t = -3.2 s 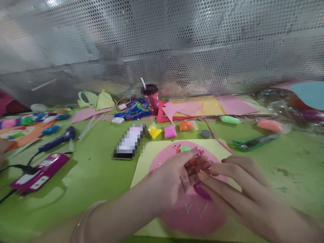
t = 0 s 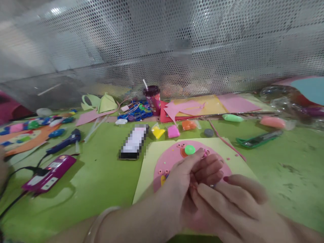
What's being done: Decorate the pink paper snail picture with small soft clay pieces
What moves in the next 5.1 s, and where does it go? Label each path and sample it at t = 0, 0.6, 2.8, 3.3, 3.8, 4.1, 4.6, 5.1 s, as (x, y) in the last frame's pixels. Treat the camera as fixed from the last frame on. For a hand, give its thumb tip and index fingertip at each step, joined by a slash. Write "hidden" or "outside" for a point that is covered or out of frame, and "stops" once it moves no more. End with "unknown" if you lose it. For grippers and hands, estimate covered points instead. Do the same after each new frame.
small pink clay flower: (206, 153) (203, 153) hidden hidden hidden (212, 164) (216, 160) (219, 160)
right hand: (216, 205)/(195, 205) (214, 205)/(190, 198) (215, 195)/(196, 193) (215, 193)/(199, 203) (217, 184)/(203, 189) (238, 171)/(218, 176) (234, 160)/(235, 163) (237, 161)/(231, 165)

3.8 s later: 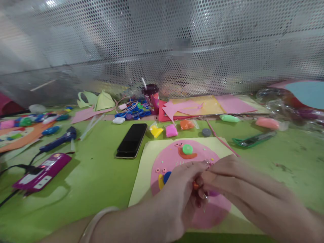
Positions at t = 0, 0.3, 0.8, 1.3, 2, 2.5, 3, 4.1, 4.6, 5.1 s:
small pink clay flower: hidden (209, 162) (213, 159) (216, 158) (217, 160) (217, 163) (218, 162) (219, 160) (212, 158) (211, 158)
left hand: (210, 161)/(206, 174) (202, 164)/(201, 169) (210, 156)/(202, 175) (217, 154)/(211, 168) (217, 154)/(207, 172) (215, 158)/(208, 172) (219, 154)/(209, 170) (223, 156)/(210, 173) (208, 154)/(198, 166) (207, 156)/(196, 170)
right hand: (214, 181)/(201, 187) (235, 169)/(216, 174) (230, 158)/(231, 162) (233, 160)/(228, 164) (231, 163)/(225, 165) (231, 161)/(219, 165) (226, 159)/(216, 157) (221, 158)/(216, 158) (238, 149)/(236, 153) (234, 145)/(242, 159)

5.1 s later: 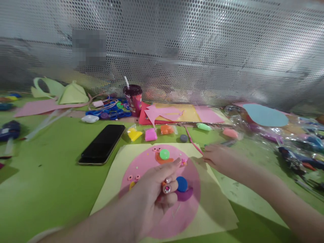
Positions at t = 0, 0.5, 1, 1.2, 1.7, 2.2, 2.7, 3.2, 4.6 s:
small pink clay flower: (184, 162) (185, 163) (187, 164) (186, 163) (188, 166) (190, 167) (181, 158) (175, 150) (186, 163)
small orange clay lump: (164, 184) (166, 186) (166, 188) (167, 188) (167, 190) (168, 191) (169, 193) (158, 169) (166, 185)
left hand: (181, 160)/(169, 174) (181, 161)/(172, 172) (183, 163)/(173, 174) (182, 163)/(174, 173) (183, 165)/(179, 174) (184, 165)/(180, 173) (193, 171)/(190, 175) (168, 151)/(163, 159) (179, 164)/(174, 172)
right hand: (204, 150)/(209, 163) (197, 163)/(192, 165) (196, 165)/(192, 167) (196, 165)/(192, 166) (194, 164)/(185, 164) (193, 168)/(186, 166) (197, 175)/(188, 165) (199, 160)/(199, 168) (190, 163)/(182, 159)

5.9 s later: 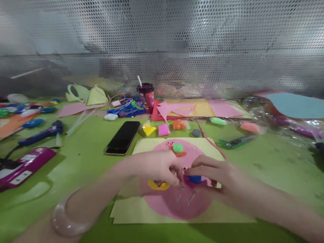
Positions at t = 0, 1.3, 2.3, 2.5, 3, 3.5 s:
small pink clay flower: (185, 172) (190, 175) (177, 190) stops
left hand: (177, 185)/(183, 190) (188, 178)/(186, 181) (177, 167)/(177, 166) (179, 169)/(178, 166) (175, 183)/(170, 183) (174, 183)/(170, 182)
right hand: (195, 182)/(185, 181) (191, 177)/(187, 174) (179, 191)/(173, 188) (177, 192)/(172, 190) (177, 190)/(173, 192) (177, 188)/(171, 189)

